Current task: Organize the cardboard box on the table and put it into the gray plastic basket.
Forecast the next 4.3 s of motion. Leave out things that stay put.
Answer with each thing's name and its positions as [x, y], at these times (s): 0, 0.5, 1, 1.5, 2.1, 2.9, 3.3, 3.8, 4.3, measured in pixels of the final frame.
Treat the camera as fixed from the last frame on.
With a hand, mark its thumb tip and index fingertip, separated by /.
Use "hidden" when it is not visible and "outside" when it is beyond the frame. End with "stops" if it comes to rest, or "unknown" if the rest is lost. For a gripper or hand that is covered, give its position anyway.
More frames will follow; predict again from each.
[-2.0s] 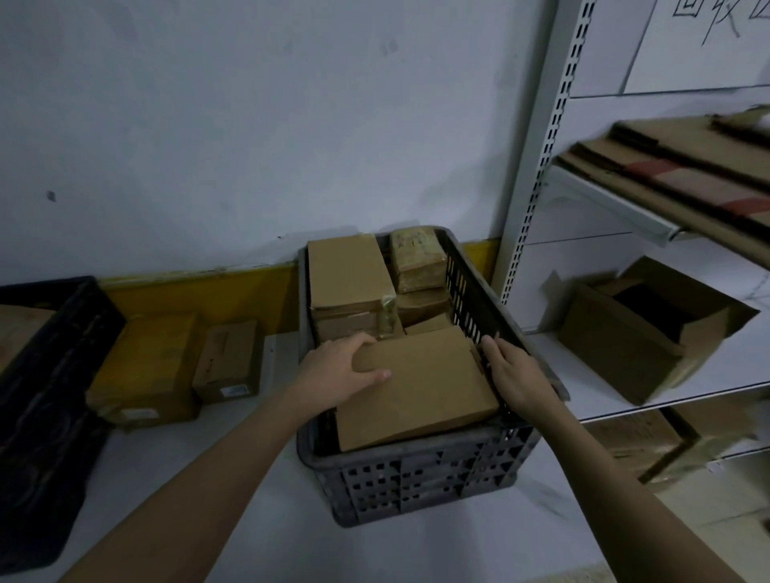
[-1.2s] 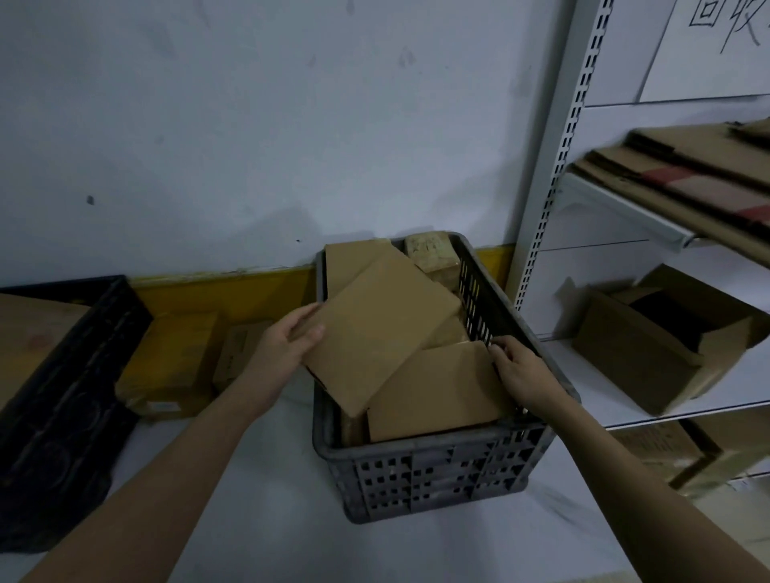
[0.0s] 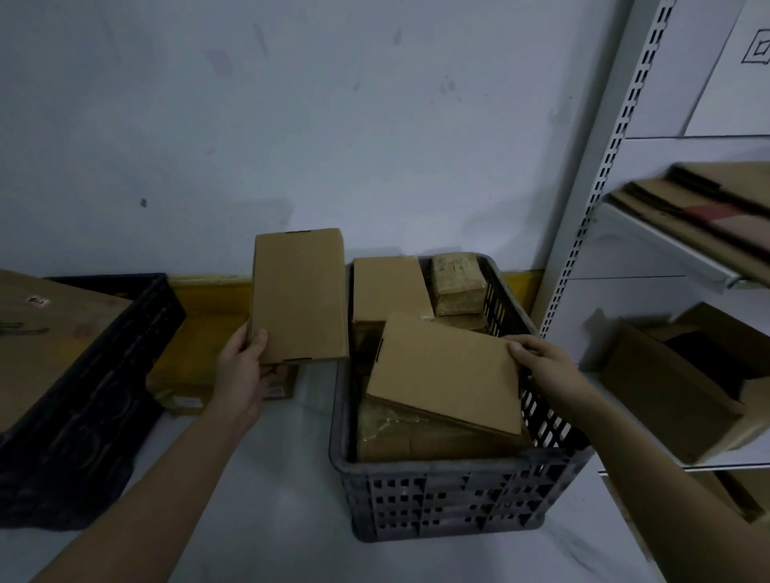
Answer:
flat plain cardboard mailer box: [300, 296] [275, 293] [223, 320] [153, 355] [174, 358] [163, 334] [130, 350] hidden hidden
flat plain cardboard mailer box: [448, 374] [430, 287] [348, 295] [284, 300] [249, 326] [227, 343] [192, 331] [172, 335] [168, 331]
left hand: [263, 330]/[264, 314] [247, 330]/[241, 318] [200, 368]/[179, 358] [118, 402]/[101, 398] [142, 391]/[132, 380] [152, 364]/[146, 340] [102, 354]/[101, 325] [95, 362]/[93, 330] [95, 362]/[91, 328]
right hand: [512, 341]/[496, 341] [481, 332]/[467, 333] [395, 342]/[384, 339] [329, 335]/[331, 317] [271, 344]/[283, 334] [242, 364]/[253, 355] [213, 348]/[222, 341] [179, 358]/[193, 349] [175, 359]/[181, 356]

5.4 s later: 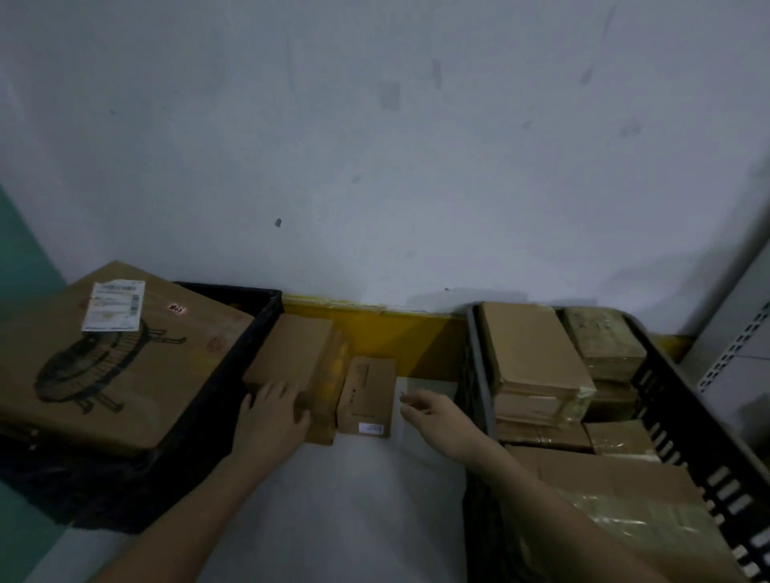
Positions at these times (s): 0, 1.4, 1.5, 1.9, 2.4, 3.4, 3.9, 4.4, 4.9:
medium cardboard box with taped corner: [534, 358] [534, 358] [531, 353] [537, 354] [541, 355] [417, 288] [348, 306] [364, 351] [432, 419]
small tape-wrapped box with handwriting: [603, 341] [603, 341] [598, 340] [593, 342] [595, 342] [548, 308] [474, 331] [463, 331] [486, 338]
left hand: [308, 406]/[300, 378] [561, 401]/[533, 344] [553, 402]/[529, 344] [560, 348]/[506, 335] [553, 357]/[507, 328] [430, 304]/[383, 287] [344, 326]/[309, 310] [347, 358]/[328, 342] [421, 425]/[395, 406]
right hand: [401, 404]/[400, 391] [634, 362]/[633, 348] [631, 349]/[641, 337] [606, 338]/[628, 339] [611, 337]/[631, 337] [590, 315]/[593, 310] [495, 336]/[503, 335] [472, 335]/[487, 338] [500, 341]/[515, 341]

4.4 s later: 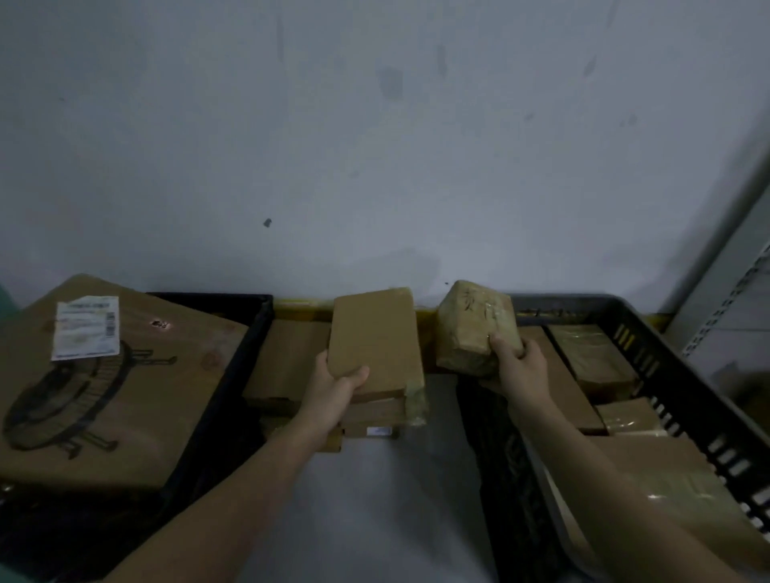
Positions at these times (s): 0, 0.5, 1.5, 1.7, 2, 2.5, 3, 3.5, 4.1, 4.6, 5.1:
medium cardboard box with taped corner: [377, 355] [445, 414] [435, 398] stops
small tape-wrapped box with handwriting: [478, 327] [502, 332] [460, 317] [415, 334] [377, 373] [368, 366] stops
left hand: [367, 365]/[342, 349] [441, 425]/[410, 408] [409, 398]/[412, 369] [330, 358]/[326, 344] [259, 381]/[254, 353] [255, 389]/[257, 359] [252, 385]/[255, 358] [246, 386]/[249, 367] [484, 360]/[482, 334] [626, 455]/[608, 418] [617, 464]/[581, 425]
right hand: [495, 333]/[506, 333] [524, 337]/[534, 335] [477, 319]/[485, 320] [431, 331]/[439, 332] [384, 367]/[399, 370] [372, 371]/[390, 371] [372, 375]/[395, 367] [375, 365]/[380, 358] [542, 362]/[533, 355] [653, 404]/[647, 394] [645, 415]/[640, 392]

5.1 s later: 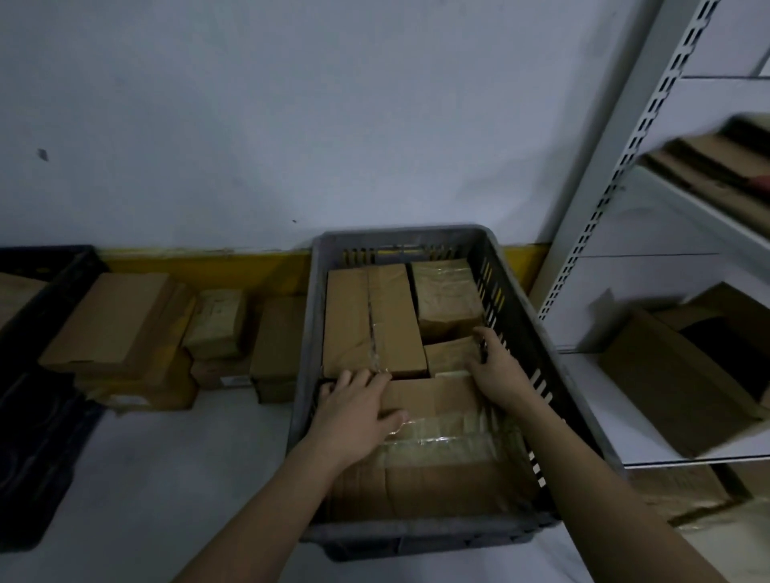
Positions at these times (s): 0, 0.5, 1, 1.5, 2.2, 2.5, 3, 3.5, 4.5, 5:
small plain box with white end label: [452, 357] [465, 312] [386, 309] [364, 294] [354, 288] [346, 286] [150, 391] [65, 505] [83, 441] [79, 443]
box wrapped in glossy clear tape: [446, 296] [446, 296] [446, 296] [447, 293] [455, 268] [457, 252] [291, 263] [157, 414] [141, 446] [149, 447]
left hand: [408, 407]/[393, 367] [408, 373]/[392, 337] [378, 299]/[352, 278] [361, 305]/[328, 262] [350, 299]/[319, 265] [342, 296]/[302, 270] [123, 407]/[120, 404] [26, 514]/[18, 517] [77, 475]/[99, 441] [94, 448]/[111, 429]
right hand: [468, 352]/[473, 327] [490, 303]/[491, 276] [455, 316]/[447, 290] [460, 304]/[486, 307] [474, 281]/[490, 275] [483, 277]/[504, 264] [329, 307]/[344, 294] [178, 437]/[196, 416] [135, 481]/[164, 461] [145, 439]/[187, 415]

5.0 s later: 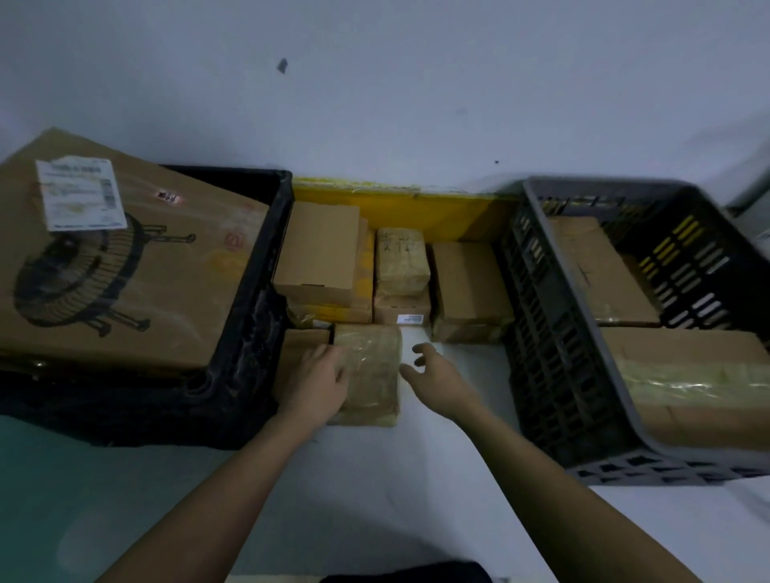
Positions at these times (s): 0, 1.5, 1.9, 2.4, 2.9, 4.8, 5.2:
long cardboard box with taped center seam: [599, 270] [599, 270] [596, 264] [601, 264] [685, 239] [688, 163] [692, 163]
cardboard box with yellow tape edge: [640, 282] [640, 282] [640, 282] [640, 282] hidden hidden [614, 304]
left hand: [346, 366]/[350, 351] [629, 296]/[622, 267] [635, 309]/[618, 305] [645, 307]/[632, 299] [694, 247]/[651, 219] [639, 220]/[596, 186] [641, 219]/[598, 185]
right hand: [396, 362]/[413, 345] [660, 276]/[655, 276] [633, 293]/[631, 281] [625, 294]/[627, 280] [744, 253]/[732, 243] unknown

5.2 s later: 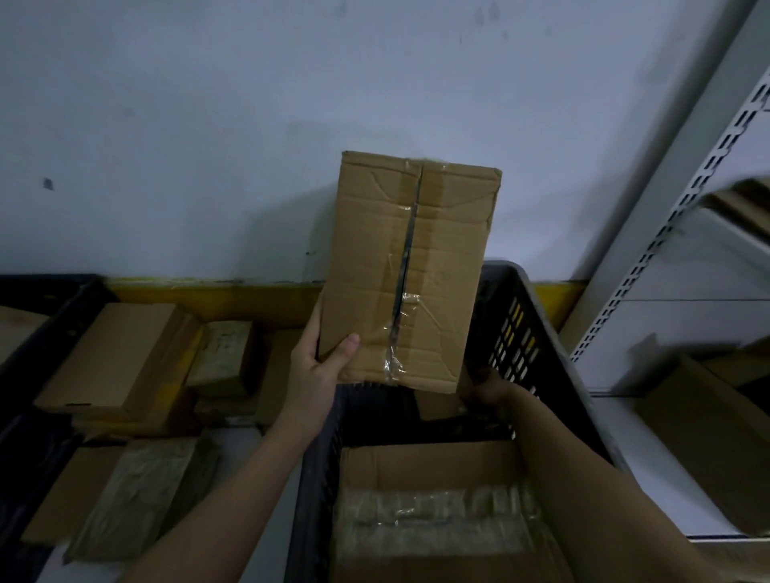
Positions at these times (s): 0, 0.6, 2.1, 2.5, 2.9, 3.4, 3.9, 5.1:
long cardboard box with taped center seam: [408, 270] [344, 239] outside outside outside outside [230, 546] [230, 546]
cardboard box with yellow tape edge: [445, 398] [475, 331] outside [79, 544] [77, 517] [108, 512] outside [22, 507]
left hand: [361, 334]/[333, 294] [295, 337]/[267, 284] outside outside outside outside/[149, 569] outside outside
right hand: [463, 394]/[481, 372] [495, 348]/[513, 332] outside outside/[165, 557] [118, 558]/[166, 515] [154, 547]/[193, 517] outside [148, 566]/[198, 504]

